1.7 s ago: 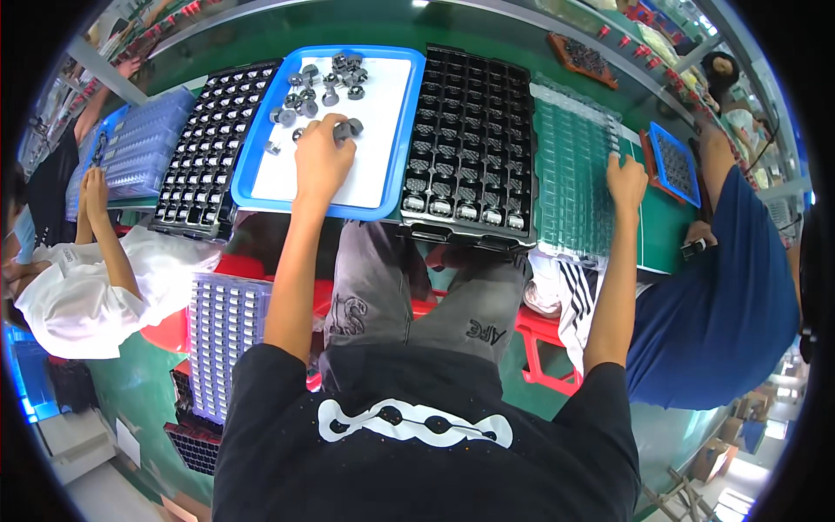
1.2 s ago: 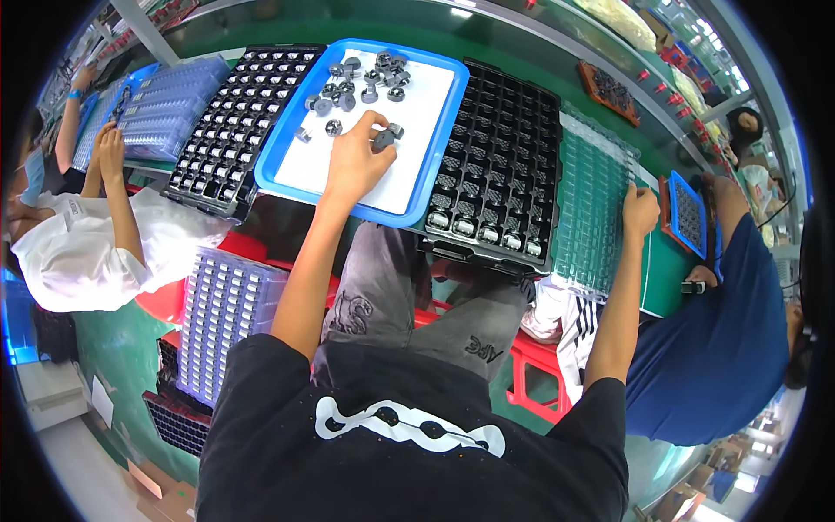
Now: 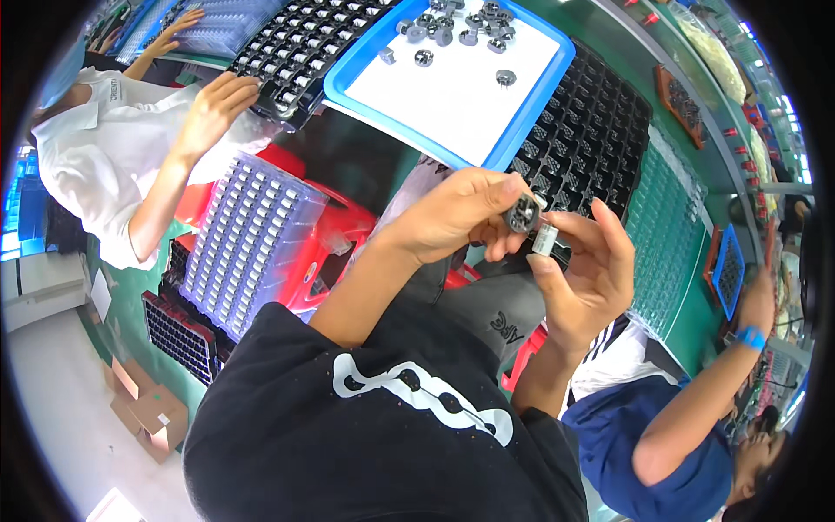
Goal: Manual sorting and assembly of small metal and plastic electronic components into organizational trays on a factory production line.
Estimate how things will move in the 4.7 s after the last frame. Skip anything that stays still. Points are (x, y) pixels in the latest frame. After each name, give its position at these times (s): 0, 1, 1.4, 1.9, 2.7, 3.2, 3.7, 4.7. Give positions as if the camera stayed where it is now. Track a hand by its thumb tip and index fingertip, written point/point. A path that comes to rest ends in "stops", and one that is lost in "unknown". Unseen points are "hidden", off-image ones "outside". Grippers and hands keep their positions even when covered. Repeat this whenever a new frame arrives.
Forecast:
grey round plastic cap: (523, 214) (525, 243) (530, 232) (526, 217) (618, 238) (612, 233) (606, 229) (606, 229)
small silver cylindrical component: (545, 239) (542, 251) (541, 236) hidden hidden hidden (605, 232) (605, 232)
left hand: (513, 174)/(534, 216) (538, 200)/(534, 251) (536, 198)/(540, 228) (527, 215)/(531, 207) (517, 159)/(514, 153) (547, 156)/(558, 144) (546, 141)/(563, 124) (516, 92)/(511, 83)
right hand: (530, 257)/(596, 201) (524, 266)/(584, 226) (524, 249)/(560, 220) (533, 244)/(547, 230) (616, 251)/(624, 237) (610, 235)/(613, 223) (617, 240)/(620, 220) (693, 212)/(694, 218)

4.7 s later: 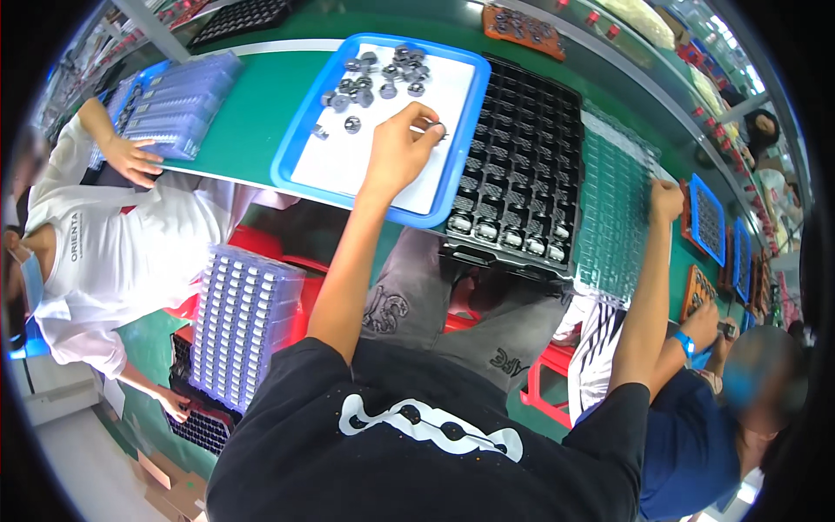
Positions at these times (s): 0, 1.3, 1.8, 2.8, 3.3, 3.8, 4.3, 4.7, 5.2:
grey round plastic cap: (428, 127) (489, 230) (505, 250) (507, 309) (509, 312) (510, 285) (537, 237) (538, 232) (538, 226)
small silver cylindrical component: hidden (511, 233) (516, 255) (519, 314) (517, 319) (517, 288) (542, 242) (541, 236) (540, 229)
left hand: (439, 131)/(433, 124) (482, 223)/(502, 209) (481, 236)/(503, 236) (507, 303)/(521, 291) (504, 317)/(516, 297) (506, 289)/(515, 268) (485, 270)/(490, 243) (443, 225)/(450, 213) (423, 102)/(414, 84)
right hand: (654, 178)/(657, 183) (526, 212)/(551, 189) (525, 265)/(526, 242) (499, 323)/(547, 299) (501, 328)/(532, 303) (498, 306)/(521, 283) (549, 250)/(550, 231) (546, 230)/(543, 219) (554, 236)/(553, 215)

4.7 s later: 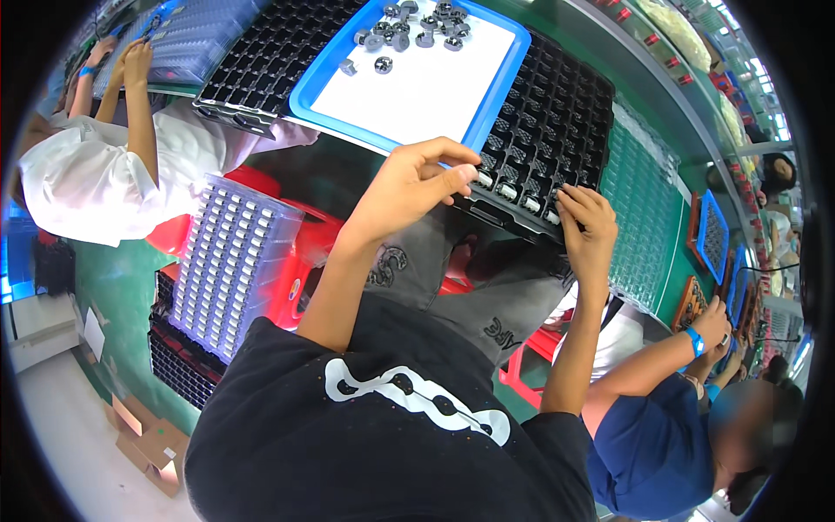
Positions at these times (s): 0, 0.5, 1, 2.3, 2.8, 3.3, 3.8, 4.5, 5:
grey round plastic cap: hidden hidden (455, 65) (480, 151) (501, 225) (503, 241) (506, 228) (527, 200) (540, 182)
small silver cylindrical component: hidden hidden hidden (598, 180) (517, 234) (516, 247) hidden hidden (540, 184)
left hand: (470, 174)/(477, 165) (460, 57)/(454, 39) (457, 67)/(455, 50) (485, 165)/(474, 122) (498, 262)/(501, 196) (499, 279)/(510, 220) (505, 246)/(506, 213) (396, 83)/(387, 65) (395, 82)/(391, 65)
right hand: (564, 205)/(563, 193) (572, 212)/(574, 191) (670, 180)/(675, 188) (611, 185)/(601, 168) (504, 259)/(531, 222) (508, 269)/(531, 233) (518, 234)/(523, 210) (546, 191)/(542, 179) (584, 190)/(590, 167)

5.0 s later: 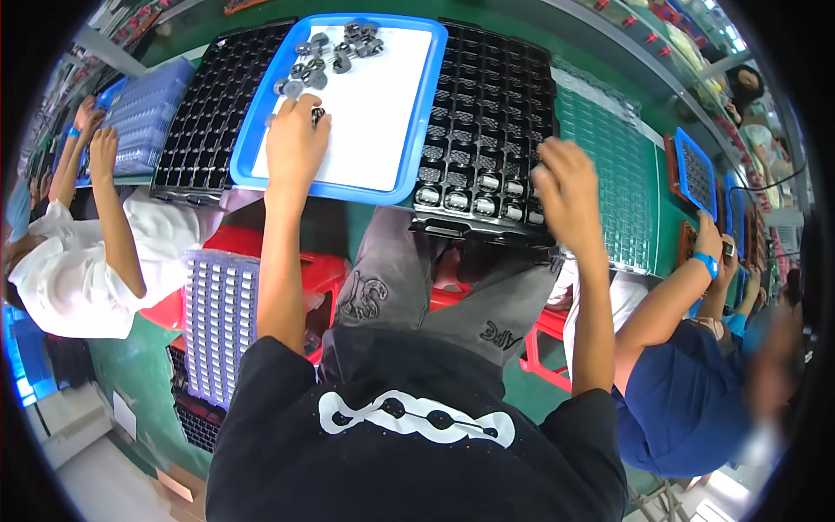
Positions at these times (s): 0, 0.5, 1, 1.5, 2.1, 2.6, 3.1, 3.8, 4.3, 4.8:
grey round plastic cap: (317, 116) (346, 130) (347, 128) (342, 131) (408, 171) (452, 235) (462, 244) (466, 235) (473, 197) (467, 186)
small silver cylindrical component: hidden hidden (636, 121) (612, 132) (542, 166) (477, 236) (482, 247) (481, 233) (484, 199) (473, 189)
left hand: (326, 120)/(317, 104) (350, 137)/(343, 111) (354, 137)/(345, 113) (351, 139)/(337, 115) (396, 177)/(419, 143) (439, 256)/(455, 215) (447, 269)/(458, 226) (457, 265)/(454, 220) (453, 220)/(442, 180) (303, 134)/(294, 128)
right hand: (542, 175)/(543, 148) (623, 120)/(639, 130) (631, 116)/(639, 121) (640, 112)/(643, 111) (537, 181)/(545, 118) (465, 259)/(516, 187) (468, 265)/(503, 210) (475, 260)/(476, 233) (487, 203)/(483, 187) (476, 185)/(462, 175)

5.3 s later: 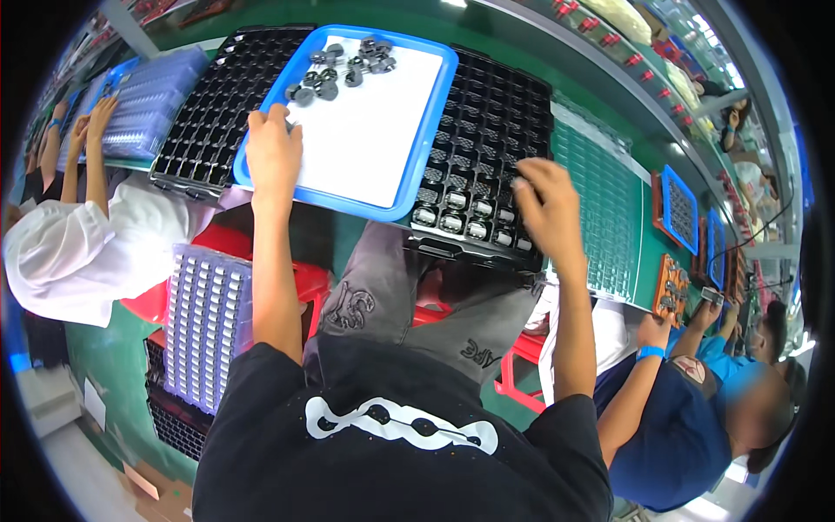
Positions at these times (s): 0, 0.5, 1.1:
right hand: (522, 184)/(523, 166) (614, 149)/(626, 156) (623, 147)/(626, 146)

